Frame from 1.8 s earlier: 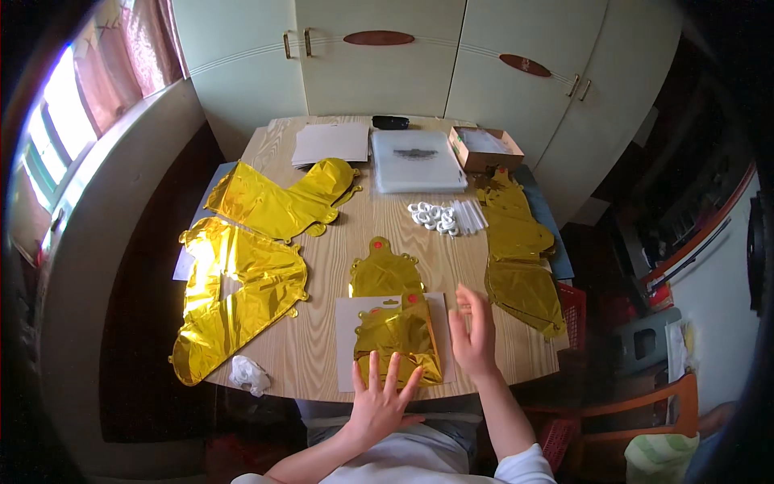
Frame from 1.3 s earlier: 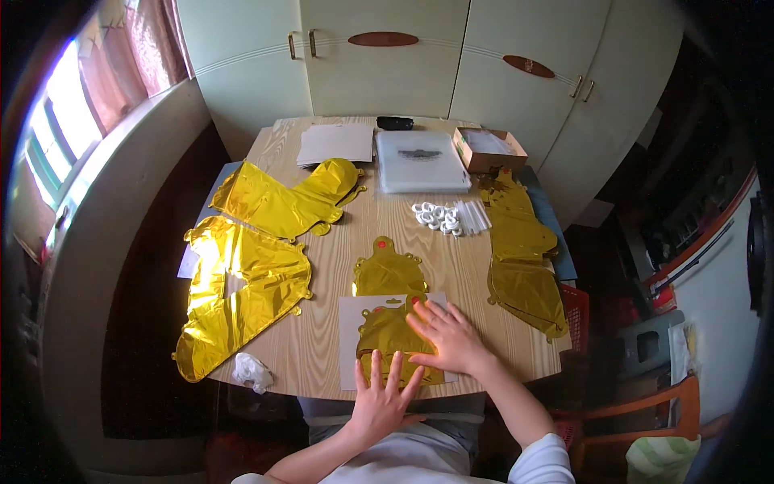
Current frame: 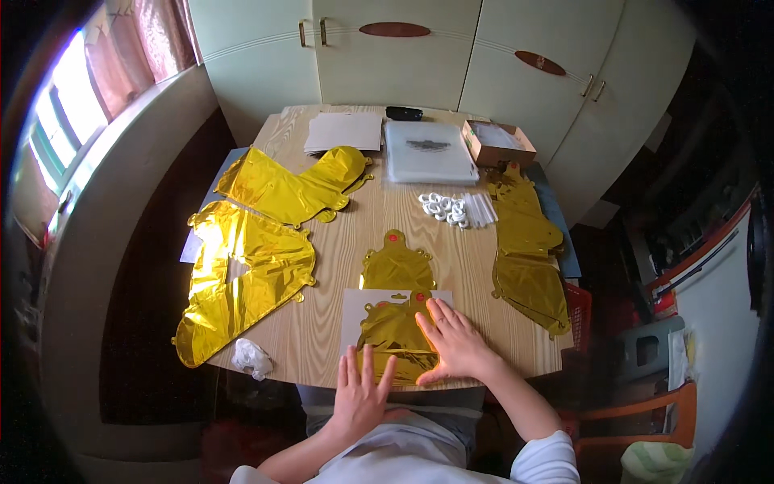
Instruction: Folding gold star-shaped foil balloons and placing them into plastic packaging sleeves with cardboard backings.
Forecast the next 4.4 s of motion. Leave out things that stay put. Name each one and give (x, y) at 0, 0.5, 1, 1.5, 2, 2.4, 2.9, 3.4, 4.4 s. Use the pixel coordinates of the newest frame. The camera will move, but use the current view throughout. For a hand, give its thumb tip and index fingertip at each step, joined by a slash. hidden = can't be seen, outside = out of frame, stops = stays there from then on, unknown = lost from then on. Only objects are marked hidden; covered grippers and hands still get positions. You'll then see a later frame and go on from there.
folded gold foil balloon: (397, 327) (395, 326) (401, 325) (399, 314) (399, 282) (399, 278) (400, 289) (400, 289) (396, 278)
cardboard backing card printed FALL: (398, 334) (398, 334) (402, 329) (511, 193) (403, 359) (402, 354) (399, 373) (399, 360) hidden
left hand: (406, 411)/(392, 360) (420, 416)/(413, 367) (419, 417)/(414, 367) (422, 418)/(411, 366) (422, 417)/(411, 384) (420, 414)/(406, 376) (329, 388)/(318, 356) (395, 377)/(398, 350) unknown
right hand: (418, 381)/(422, 312) (420, 355)/(424, 303) (441, 287)/(445, 284) (556, 250)/(558, 249) (442, 412)/(436, 405) (423, 403)/(411, 358) (419, 410)/(407, 388) (429, 360)/(424, 335) (416, 281)/(426, 250)

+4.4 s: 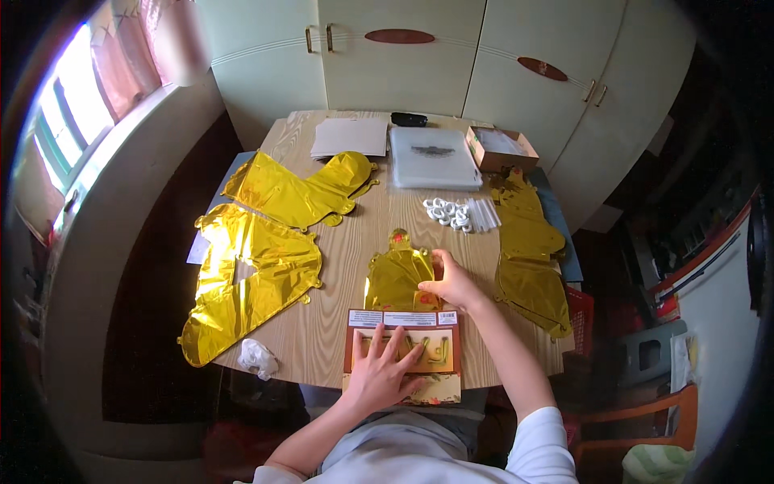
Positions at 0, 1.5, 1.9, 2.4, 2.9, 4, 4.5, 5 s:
folded gold foil balloon: (400, 281) (397, 341) (401, 335) (404, 277) (396, 343) (408, 334) (409, 327) (402, 329)
right hand: (420, 285)/(430, 254) (431, 343)/(422, 334) (427, 330)/(424, 322) (422, 303)/(426, 294) (425, 338)/(415, 330) (423, 352)/(418, 343) (418, 351)/(420, 325) (411, 354)/(415, 315)

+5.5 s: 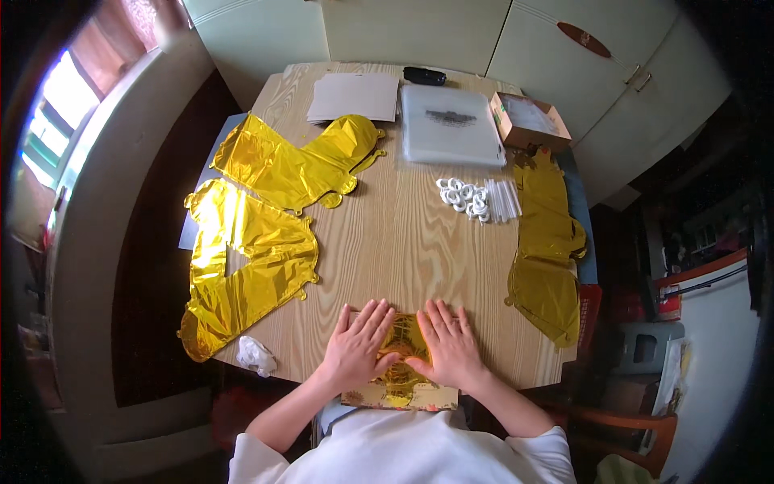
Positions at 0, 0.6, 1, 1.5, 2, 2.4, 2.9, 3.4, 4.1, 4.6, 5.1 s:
folded gold foil balloon: (404, 347) (402, 347) (402, 346) (404, 344) (407, 342) (410, 340) (406, 340) (396, 339) (397, 345) (400, 350) (388, 380)
cardboard backing card printed FALL: (400, 362) (400, 362) (400, 362) (400, 362) (400, 362) (400, 362) (400, 362) (404, 359) (346, 420) (366, 280) (369, 282)
left hand: (398, 355)/(389, 309) (388, 348)/(397, 315) (387, 345)/(398, 317) (389, 343)/(398, 317) (391, 358)/(402, 322) (399, 384)/(406, 342) (398, 398)/(400, 346) (383, 403)/(390, 356) (292, 417)/(306, 403) (341, 315)/(348, 291) (344, 384)/(336, 341)
right hand: (410, 359)/(423, 312) (399, 384)/(409, 341) (411, 353)/(411, 345) (410, 373)/(409, 361) (400, 405)/(409, 367) (402, 394)/(413, 358) (410, 356)/(428, 313) (393, 358)/(399, 315) (393, 364)/(399, 318) (387, 391)/(388, 345) (413, 400)/(399, 383)

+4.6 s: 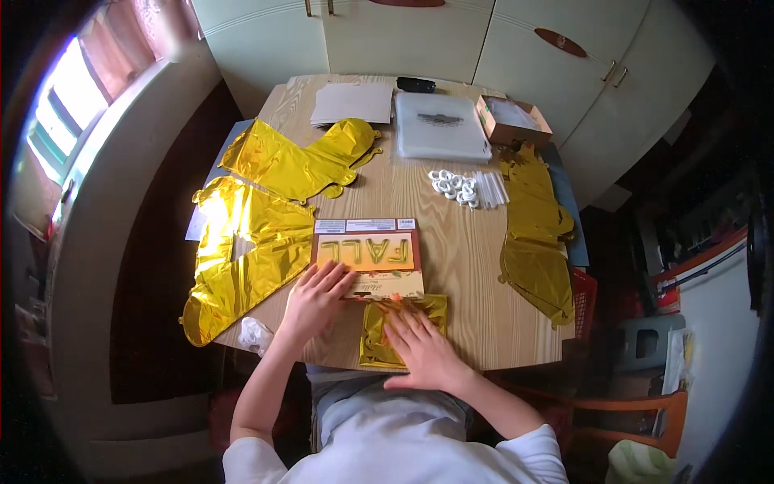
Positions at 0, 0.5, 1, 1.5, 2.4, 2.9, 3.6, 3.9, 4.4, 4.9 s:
folded gold foil balloon: (399, 330) (389, 353) (513, 293) (503, 294) (402, 289) (360, 288) (368, 321) (378, 316) (388, 310) (393, 307)
cardboard backing card printed FALL: (366, 258) (368, 258) (412, 334) (397, 281) (398, 280) (406, 279) (389, 309) (392, 303) stops
left hand: (342, 297)/(349, 272) (344, 360)/(337, 317) (379, 383)/(387, 363) (375, 241)/(382, 229) (373, 304)/(375, 294) (329, 295)/(331, 286) (336, 316)/(339, 306) (363, 293)/(364, 284) (383, 281)/(398, 246) (391, 322)/(381, 276)
right hand: (387, 373)/(388, 326) (414, 374)/(399, 356) (540, 301)/(534, 285) (527, 305)/(518, 290) (421, 299)/(410, 288) (431, 287)/(432, 264) (430, 343)/(431, 314) (432, 330)/(432, 294) (417, 307)/(412, 278) (410, 308)/(407, 274)

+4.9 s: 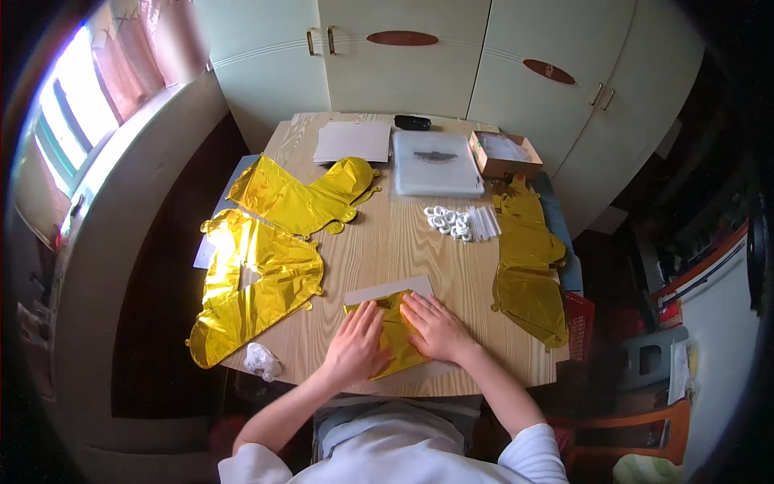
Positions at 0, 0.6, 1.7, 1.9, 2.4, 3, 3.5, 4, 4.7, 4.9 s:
folded gold foil balloon: (392, 335) (397, 330) (325, 335) (299, 319) (282, 335) (294, 347) (303, 348) (325, 369) (332, 372) (349, 376)
cardboard backing card printed FALL: (394, 330) (400, 331) (324, 325) (294, 306) (272, 319) (282, 334) (301, 334) (325, 360) (331, 364) (349, 368)
clear plastic sleeve with warning text: hidden hidden hidden hidden hidden (436, 166) (426, 180) (423, 296) (424, 313) (424, 311)
left hand: (390, 350)/(380, 307) (391, 371)/(377, 316) (340, 368)/(348, 364) (323, 349)/(329, 348) (312, 354)/(322, 357) (312, 365)/(305, 355) (318, 377)/(323, 374) (333, 401)/(341, 398) (339, 402)/(348, 401) (351, 408)/(361, 408)
right hand: (409, 336)/(405, 305) (421, 363)/(410, 297) (447, 349)/(462, 303) (429, 373)/(438, 341) (416, 342)/(419, 312) (423, 187)/(427, 172) (415, 202)/(419, 201) (409, 333)/(410, 306) (404, 345)/(409, 335) (405, 338)/(410, 334)

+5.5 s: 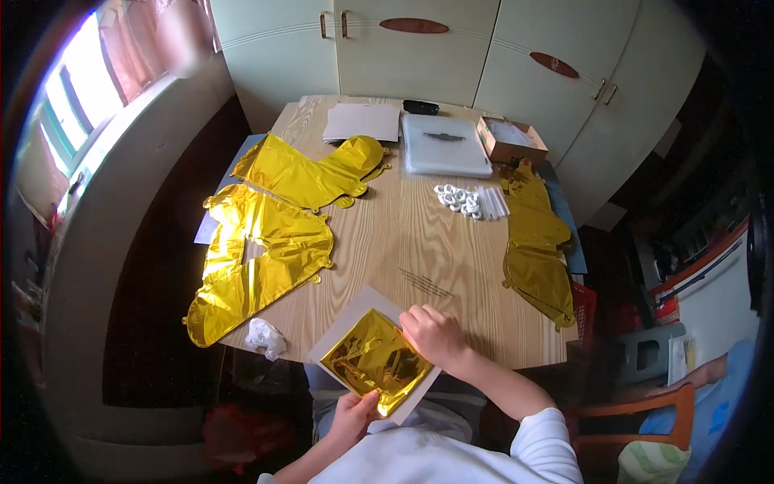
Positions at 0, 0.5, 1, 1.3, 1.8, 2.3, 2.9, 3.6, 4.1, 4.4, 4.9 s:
folded gold foil balloon: (376, 361) (374, 356) (377, 355) (382, 351) (393, 345) (397, 331) (393, 322) (394, 320) (397, 319) (418, 305) (420, 306)
cardboard backing card printed FALL: (376, 355) (375, 350) (385, 345) (389, 343) (396, 338) (397, 325) (394, 316) (393, 314) (395, 313) (415, 301) (418, 301)
clear plastic sleeve with warning text: (424, 290) (422, 294) (410, 302) (408, 309) (407, 320) (400, 320) (393, 315) (393, 314) (395, 313) (415, 301) (418, 302)
left hand: (374, 392)/(383, 392) (376, 387)/(383, 381) (386, 387)/(394, 383) (389, 385)/(397, 383) (375, 380)/(384, 380) (381, 371)/(390, 376) (378, 387)/(393, 366) (357, 356)/(361, 340) (358, 358)/(366, 345) (374, 359)/(387, 337) (361, 362)/(379, 327)
right hand: (408, 324)/(412, 324) (409, 332)/(410, 334) (396, 340)/(398, 340) (394, 351)/(395, 350) (394, 362)/(397, 363) (393, 373)/(389, 360) (403, 361)/(400, 339) (418, 361)/(415, 343) (431, 356)/(422, 347) (459, 339)/(445, 331) (383, 368)/(383, 362)

